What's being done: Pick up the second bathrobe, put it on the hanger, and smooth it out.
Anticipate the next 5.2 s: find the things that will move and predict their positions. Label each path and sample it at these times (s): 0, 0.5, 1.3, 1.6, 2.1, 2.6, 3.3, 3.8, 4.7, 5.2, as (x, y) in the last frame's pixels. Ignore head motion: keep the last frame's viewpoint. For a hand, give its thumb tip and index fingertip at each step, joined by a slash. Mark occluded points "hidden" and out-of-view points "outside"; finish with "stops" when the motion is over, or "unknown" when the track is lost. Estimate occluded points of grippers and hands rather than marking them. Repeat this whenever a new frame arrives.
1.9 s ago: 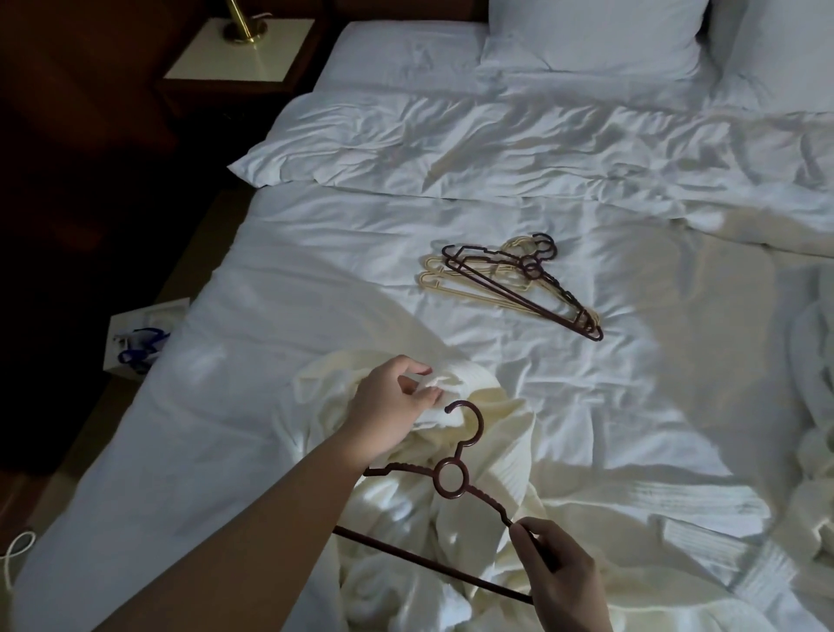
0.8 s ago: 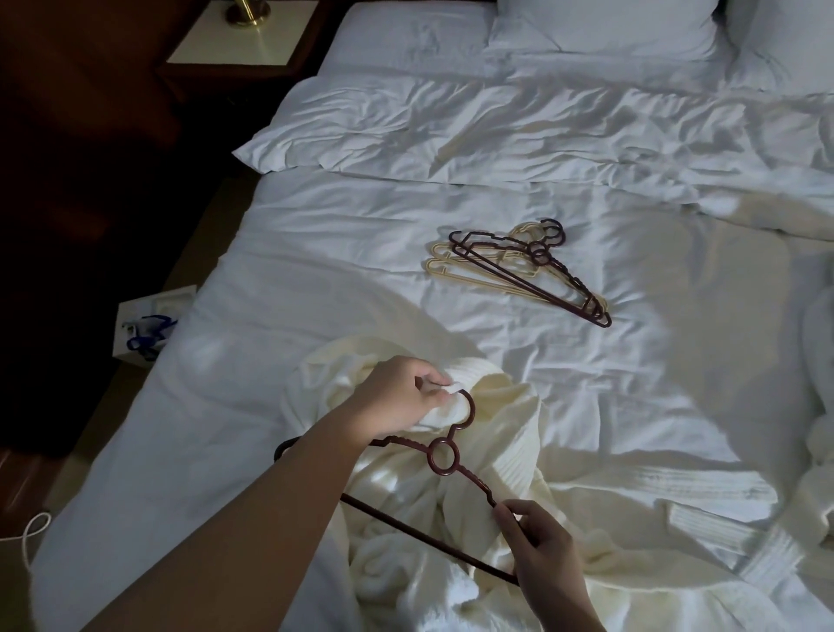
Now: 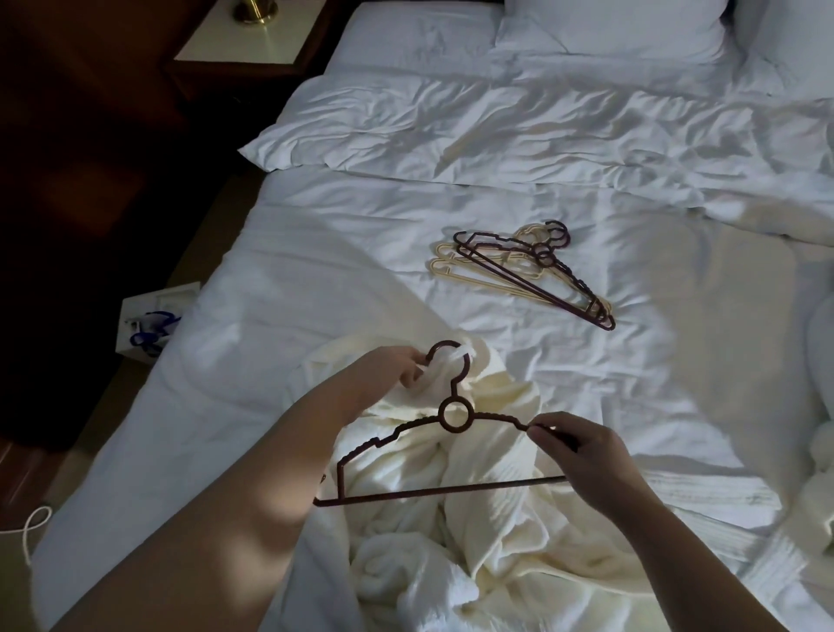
dark brown plastic hanger: (456, 431) (483, 422) (461, 385) (455, 376) (466, 383) (430, 374) (462, 339) (503, 351) (570, 367) (590, 535)
white bathrobe with pocket logo: (463, 521) (465, 507) (453, 490) (458, 494) (456, 495) (457, 502) (469, 499) (493, 513) (517, 614) outside
left hand: (409, 391)/(435, 371) (425, 366)/(405, 357) (358, 391)/(339, 382) (410, 421)/(409, 433) (405, 394)/(415, 380) (335, 379)/(365, 369) (391, 355)/(405, 349) (417, 361)/(419, 360) (390, 440)/(411, 436) (403, 490)/(361, 412)
right hand: (533, 434)/(531, 435) (566, 437)/(563, 433) (537, 406)/(535, 407) (525, 398)/(524, 402) (539, 402)/(534, 407) (500, 394)/(470, 331) (511, 427)/(531, 447) (544, 352)/(573, 362) (624, 390)/(624, 393) (672, 552)/outside

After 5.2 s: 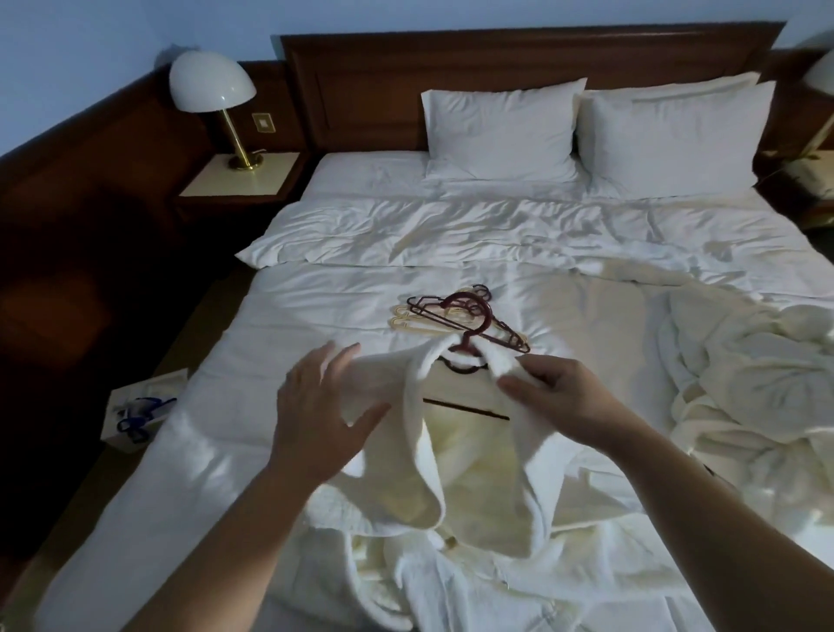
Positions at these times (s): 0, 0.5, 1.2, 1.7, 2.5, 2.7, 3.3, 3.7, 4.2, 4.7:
dark brown plastic hanger: (463, 373) (453, 388) (424, 350) (431, 345) (427, 354) stops
white bathrobe with pocket logo: (456, 528) (452, 551) (435, 450) (433, 451) (428, 485) (428, 485) (442, 508) (427, 534) (433, 522) (427, 526)
left hand: (379, 399)/(353, 360) (347, 379)/(343, 395) (349, 363)/(348, 365) (399, 392)/(376, 381) (328, 472)/(297, 487) (338, 524)/(320, 594) (372, 581)/(348, 601) (291, 600)/(245, 590) (376, 595)/(354, 559) (413, 548)/(401, 565)
right hand: (502, 379)/(526, 402) (537, 438)/(539, 437) (496, 377)/(491, 371) (477, 401)/(506, 384) (457, 461)/(470, 433) (455, 560)/(487, 527) (439, 604)/(468, 532) outside (493, 585)/(514, 542) outside/(439, 629)

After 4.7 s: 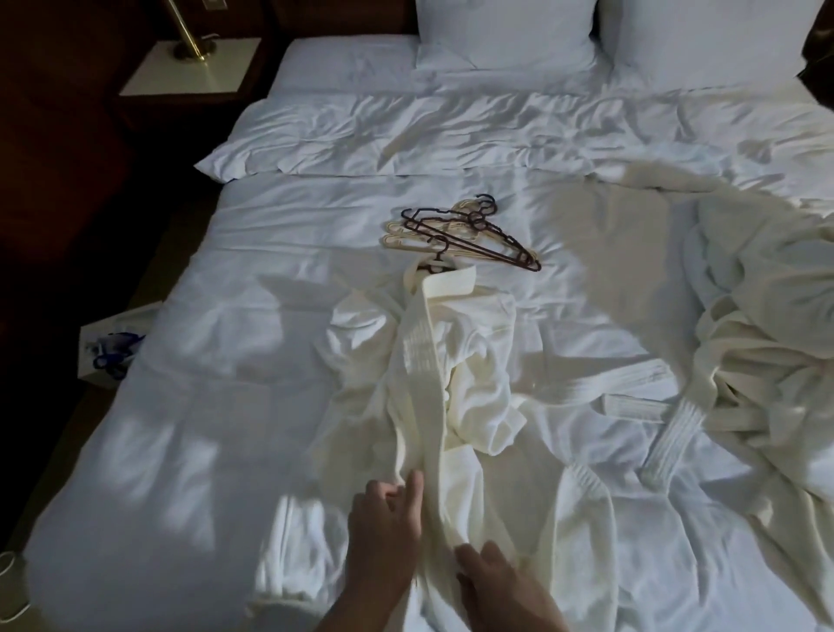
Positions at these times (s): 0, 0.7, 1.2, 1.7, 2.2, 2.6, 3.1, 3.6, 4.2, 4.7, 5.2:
white bathrobe with pocket logo: (437, 456) (430, 467) (421, 472) (422, 455) (433, 404) (429, 383) (422, 386) (425, 383) (437, 384) (441, 393) (436, 394)
left hand: (422, 479)/(409, 496) (402, 492)/(410, 488) (409, 507)/(397, 514) (403, 498)/(414, 484) (352, 336)/(329, 344) (296, 296)/(295, 307) (287, 310)/(275, 333) (471, 349)/(445, 355) (427, 370)/(426, 384) (453, 399)/(441, 400) (460, 414)/(434, 420)
right hand: (458, 580)/(452, 555) (574, 630)/(584, 596) unknown

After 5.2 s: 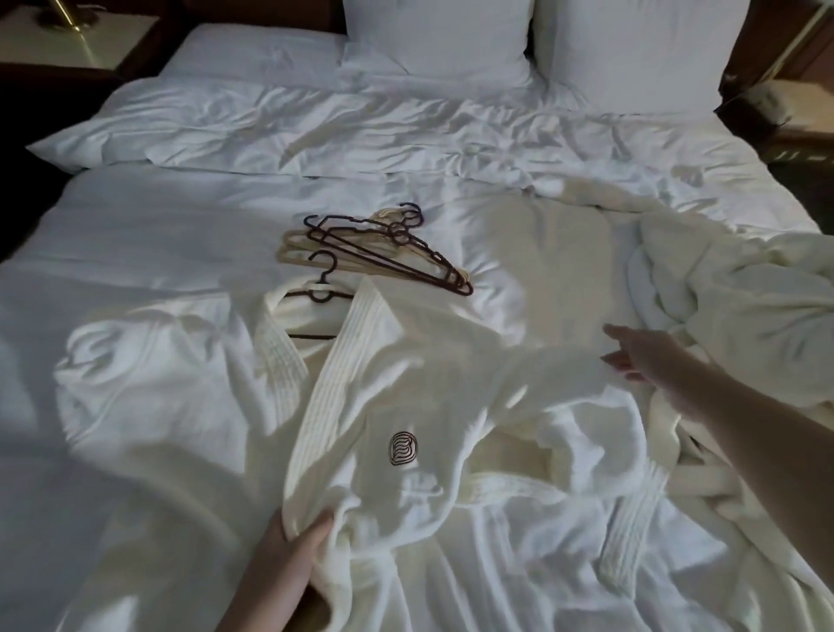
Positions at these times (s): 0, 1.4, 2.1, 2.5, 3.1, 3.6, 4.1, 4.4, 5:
white bathrobe with pocket logo: (319, 476) (328, 481) (319, 479) (268, 457) (280, 451) (210, 450) (220, 453) (239, 453) (251, 466)
left hand: (349, 510)/(320, 510) (375, 572)/(395, 470) (83, 423)/(16, 454) (61, 358)/(75, 351) outside (75, 390)/(81, 383) (78, 348)/(103, 367) (27, 335)/(39, 331) outside
right hand: (600, 330)/(600, 351) (575, 388)/(579, 397) (287, 367)/(291, 344) (152, 357)/(177, 323) (176, 385)/(188, 336) (103, 348)/(130, 356) (143, 328)/(128, 341) (127, 378)/(134, 360) (180, 423)/(172, 366)

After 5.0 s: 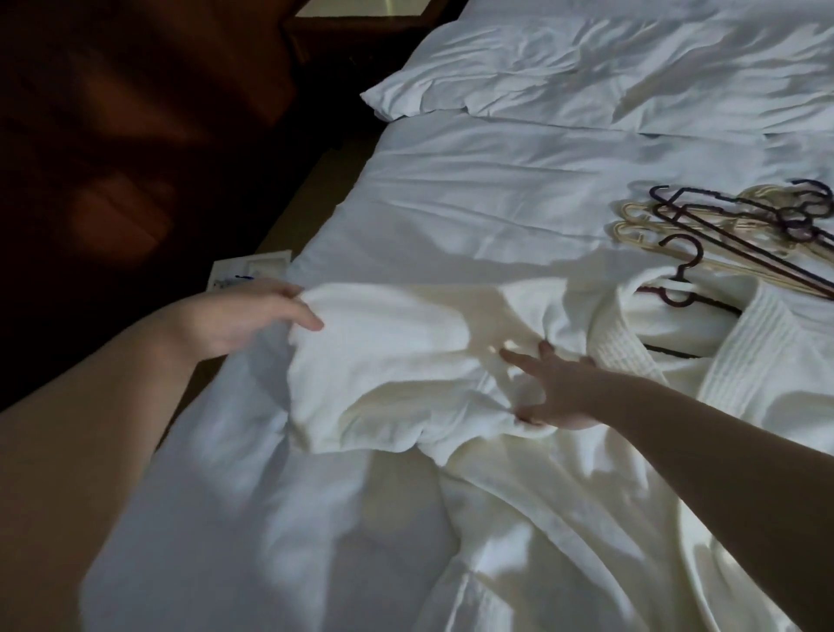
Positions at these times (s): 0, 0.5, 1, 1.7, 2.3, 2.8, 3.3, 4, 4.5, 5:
dark brown plastic hanger: (676, 304) (676, 304) (676, 304) (676, 304) (676, 304) (676, 304) (676, 304) (676, 304) (673, 307) (704, 305)
white bathrobe with pocket logo: (645, 515) (643, 516) (641, 531) (629, 577) (627, 599) outside outside (669, 516) (655, 489) (683, 497)
left hand: (325, 340)/(328, 327) (381, 355)/(322, 345) (509, 535)/(465, 556) outside outside outside outside (574, 353)/(573, 318) (574, 318)/(563, 284) (560, 321)/(564, 323)
right hand: (511, 411)/(502, 343) (515, 384)/(513, 345) (797, 400)/(798, 350) outside outside outside outside outside (814, 373)/(832, 330) outside

